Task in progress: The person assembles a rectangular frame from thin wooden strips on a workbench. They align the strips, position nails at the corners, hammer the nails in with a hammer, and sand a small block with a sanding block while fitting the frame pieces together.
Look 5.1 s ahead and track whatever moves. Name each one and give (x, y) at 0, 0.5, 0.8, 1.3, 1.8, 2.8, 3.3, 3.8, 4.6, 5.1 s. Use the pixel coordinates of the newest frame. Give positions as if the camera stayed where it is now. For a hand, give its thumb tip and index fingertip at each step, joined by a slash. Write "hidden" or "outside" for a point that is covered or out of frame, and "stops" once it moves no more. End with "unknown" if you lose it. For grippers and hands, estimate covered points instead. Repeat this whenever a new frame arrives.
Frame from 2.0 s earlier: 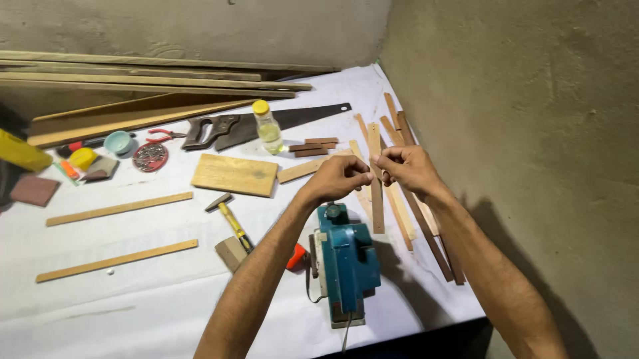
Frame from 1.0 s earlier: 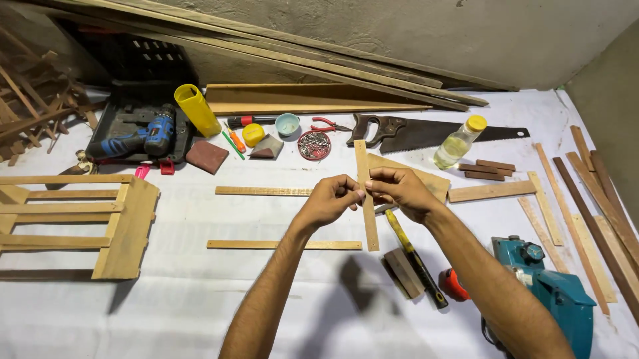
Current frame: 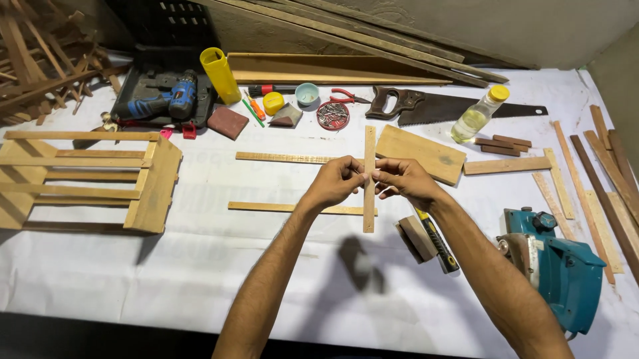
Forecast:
short wooden strip: (369, 179) (364, 182) (369, 183) (370, 192) (365, 199) (372, 199) (367, 199) (366, 198) (366, 198) (371, 201)
left hand: (368, 175)/(362, 176) (362, 182)/(357, 182) (362, 187)/(358, 183) (363, 193)/(358, 185) (360, 196)/(357, 190) (356, 165)/(352, 162) (346, 175)/(344, 165) (261, 223)/(256, 209) (290, 200)/(281, 190) (352, 175)/(352, 163)
right hand: (376, 173)/(368, 173) (366, 179)/(365, 175) (373, 180)/(375, 170) (370, 184)/(371, 174) (364, 194)/(368, 183) (369, 197)/(376, 186) (358, 196)/(368, 187) (316, 220)/(306, 208) (333, 209)/(331, 198) (365, 197)/(380, 178)

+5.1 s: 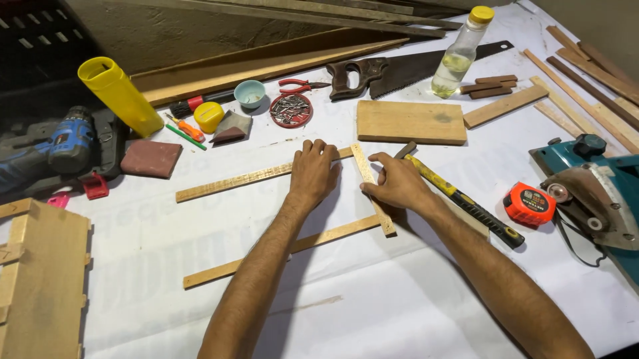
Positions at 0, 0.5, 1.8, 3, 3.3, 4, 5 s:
hammer with yellow and black handle: (455, 194) (455, 194) (455, 194) (455, 194) (455, 194) (455, 194) (432, 145)
small metal nail: hidden hidden hidden hidden (289, 98) (351, 107) (353, 135)
left hand: (338, 167)/(332, 154) (333, 159)/(330, 153) (327, 150)/(321, 137) (251, 111)/(248, 104) (268, 95)/(269, 93) (353, 104)/(351, 103) (351, 135)/(349, 131)
right hand: (365, 187)/(373, 160) (367, 186)/(371, 161) (343, 164)/(352, 141) (291, 100)/(290, 98) (291, 96)/(295, 98) (388, 123)/(390, 121) (415, 120)/(402, 116)

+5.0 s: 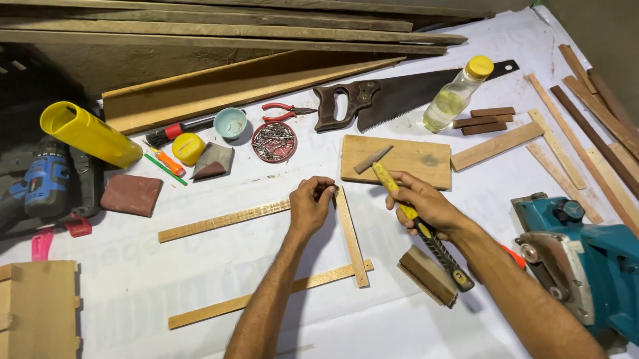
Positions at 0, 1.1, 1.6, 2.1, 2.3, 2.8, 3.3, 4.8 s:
long thin wooden strip: (248, 214) (256, 221) (253, 223) (251, 223) (251, 222) (252, 224) (249, 227) (249, 233)
hammer with yellow and black handle: (411, 213) (408, 231) (382, 224) (378, 218) (375, 220) (374, 220) (390, 219) (392, 237)
small metal nail: (334, 187) (346, 195) (345, 196) (342, 196) (343, 196) (344, 198) hidden (342, 204)
left hand: (332, 187)/(330, 182) (344, 195)/(343, 192) (340, 195)/(339, 192) (338, 195)/(337, 192) (338, 195)/(338, 192) (340, 198)/(340, 194) (339, 198)/(330, 191) (347, 226)/(331, 204)
right hand: (395, 190)/(384, 179) (391, 231)/(384, 207) (349, 226)/(364, 207) (350, 221)/(357, 202) (342, 228)/(356, 200) (344, 229)/(356, 199) (370, 216)/(370, 189) (375, 237)/(368, 214)

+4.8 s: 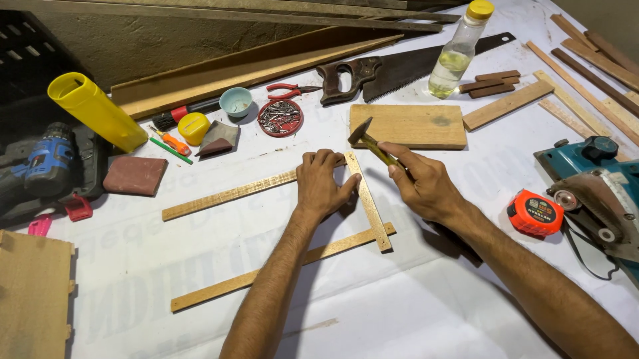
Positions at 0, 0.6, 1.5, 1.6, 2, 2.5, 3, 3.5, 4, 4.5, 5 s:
short wooden strip: (368, 201) (369, 202) (370, 202) (370, 202) (366, 204) (346, 210) (345, 208) stops
long thin wooden strip: (256, 186) (256, 185) (256, 189) (257, 192) (253, 196) (231, 203) stops
long thin wooden strip: (287, 265) (287, 265) (287, 265) (287, 265) (287, 265) (287, 265) (253, 268) (255, 285) stops
hammer with yellow and black handle: (409, 179) (404, 179) (465, 202) stops
left hand: (359, 179)/(340, 160) (359, 179)/(342, 160) (351, 177)/(339, 159) (333, 177)/(326, 158) (296, 181)/(295, 174) (276, 189)/(274, 181) (328, 270)/(315, 249) (330, 278)/(321, 261) (333, 278)/(325, 263) (331, 276)/(323, 264) (333, 274)/(319, 257)
right hand: (392, 170)/(381, 146) (386, 172)/(375, 149) (432, 193)/(431, 177) (407, 198)/(410, 183) (364, 219)/(370, 190) (343, 227)/(350, 199) (343, 225)/(348, 195) (345, 222)/(352, 194) (343, 223)/(351, 195) stops

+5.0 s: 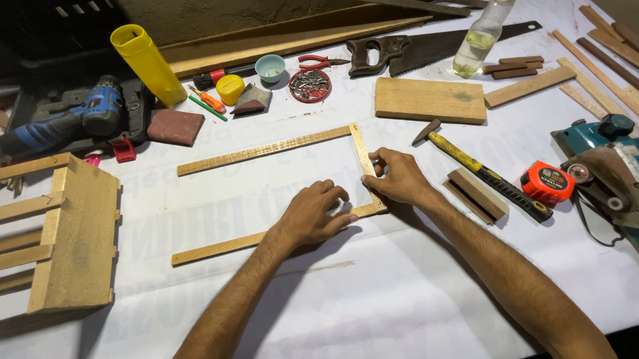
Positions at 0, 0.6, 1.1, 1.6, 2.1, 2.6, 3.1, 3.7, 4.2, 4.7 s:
left hand: (356, 219)/(343, 206) (305, 145)/(298, 138) (306, 145)/(299, 139) (306, 145)/(299, 139) (308, 148)/(297, 134) (294, 112)/(284, 98) (297, 95)/(290, 87) (290, 92)/(288, 88) (296, 98)/(296, 94) (276, 111)/(286, 104)
right hand: (366, 179)/(375, 160) (367, 178)/(374, 161) (367, 179)/(374, 161) (369, 179)/(376, 161) (369, 177)/(379, 157) (374, 122)/(378, 105) (327, 80)/(325, 77) (319, 83)/(321, 81) (322, 75)/(322, 76) (322, 65)/(321, 72)

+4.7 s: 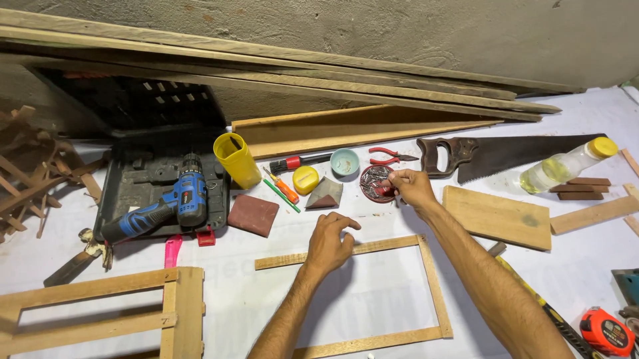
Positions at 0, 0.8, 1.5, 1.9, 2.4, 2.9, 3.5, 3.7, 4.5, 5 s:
long thin wooden strip: (339, 252) (339, 252) (339, 252) (339, 252) (339, 252) (339, 252) (339, 252) (339, 252) (339, 252) (325, 263)
long thin wooden strip: (344, 347) (344, 347) (344, 347) (344, 347) (344, 347) (344, 347) (344, 347) (344, 347) (344, 347) (335, 358)
small metal nail: (389, 178) (381, 212) (343, 216) (338, 216) (386, 223) (418, 239) (443, 274) (466, 308) hidden hidden
left hand: (346, 237)/(356, 229) (374, 218)/(376, 206) (343, 217)/(340, 221) (340, 216)/(339, 217) (387, 222)/(384, 221) (416, 239)/(417, 236) (443, 278)/(439, 275) (466, 316)/(460, 311) (400, 318)/(399, 313) (368, 281)/(367, 276)
right hand: (390, 176)/(387, 180) (390, 212)/(390, 201) (354, 232)/(349, 220) (347, 233)/(341, 224) (411, 237)/(403, 222) (448, 248)/(440, 232) (507, 297)/(497, 284) (538, 338)/(527, 320) (466, 344)/(473, 314) outside/(436, 349)

